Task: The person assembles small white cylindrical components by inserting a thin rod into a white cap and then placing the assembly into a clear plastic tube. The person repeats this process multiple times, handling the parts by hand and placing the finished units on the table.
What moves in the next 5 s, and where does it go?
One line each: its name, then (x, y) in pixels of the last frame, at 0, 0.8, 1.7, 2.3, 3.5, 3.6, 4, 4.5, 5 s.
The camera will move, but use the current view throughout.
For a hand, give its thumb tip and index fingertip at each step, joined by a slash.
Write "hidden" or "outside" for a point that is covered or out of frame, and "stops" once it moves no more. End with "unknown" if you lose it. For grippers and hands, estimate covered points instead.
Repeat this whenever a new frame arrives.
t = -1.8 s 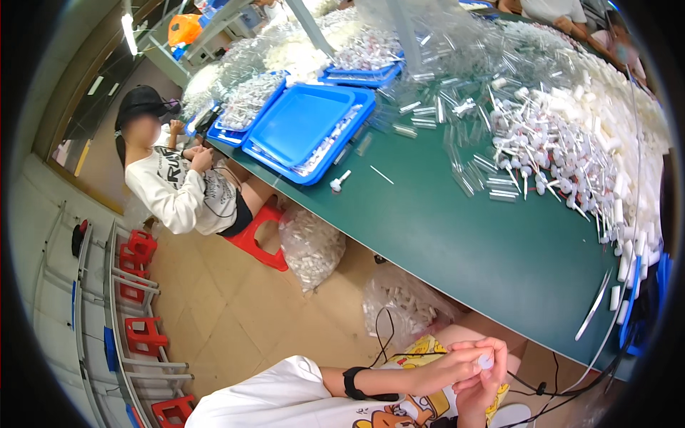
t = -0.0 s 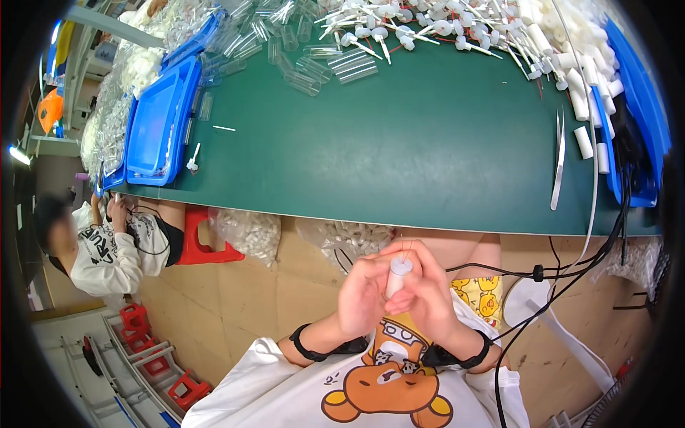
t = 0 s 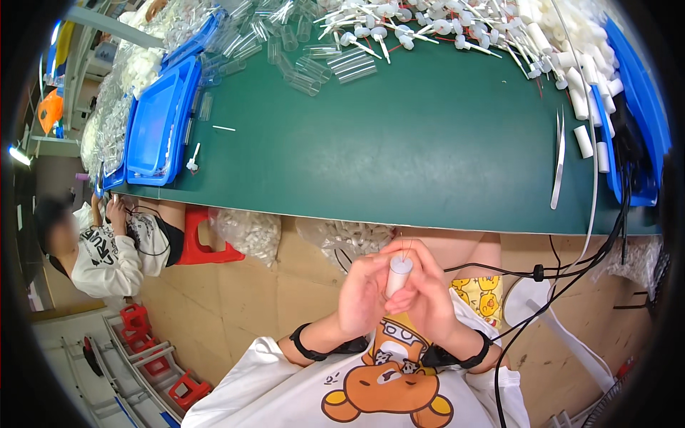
left hand: (388, 258)/(407, 283) (392, 252)/(412, 276) (386, 277)/(406, 267) (337, 213)/(345, 214) (384, 245)/(379, 233) (367, 244)/(363, 234) (339, 249)/(334, 243) (370, 285)/(368, 276) (365, 291)/(364, 274)
right hand: (410, 268)/(387, 251) (419, 255)/(407, 283) (461, 217)/(443, 227) (443, 218)/(436, 239) (450, 238)/(445, 253) (454, 241)/(448, 257) (458, 239)/(450, 257) (453, 218)/(444, 236) (451, 211)/(440, 233)

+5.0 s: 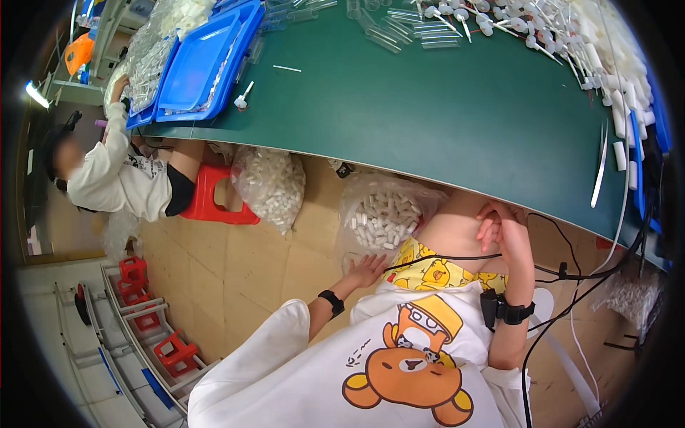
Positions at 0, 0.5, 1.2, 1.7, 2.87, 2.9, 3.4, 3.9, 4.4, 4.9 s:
open clear plastic bag of white cylinders: (384, 217) (380, 216) (358, 202) (358, 202) (358, 202) (358, 202) (358, 202) (375, 214) (381, 212) (384, 205)
full clear plastic bag of white parts: (269, 186) (269, 186) (277, 208) (266, 203) (264, 185) stops
left hand: (382, 272)/(383, 255) (378, 271)/(378, 252) (269, 190)/(253, 178) (223, 185)/(222, 184) (210, 207)/(215, 206) (212, 205)/(217, 204) (221, 208)/(221, 206) (365, 272)/(370, 281) (355, 281)/(358, 295) (362, 293)/(353, 300)
right hand: (495, 198)/(482, 219) (495, 197)/(482, 218) (501, 218)/(486, 238) (513, 222)/(493, 252) (505, 212)/(491, 230) stops

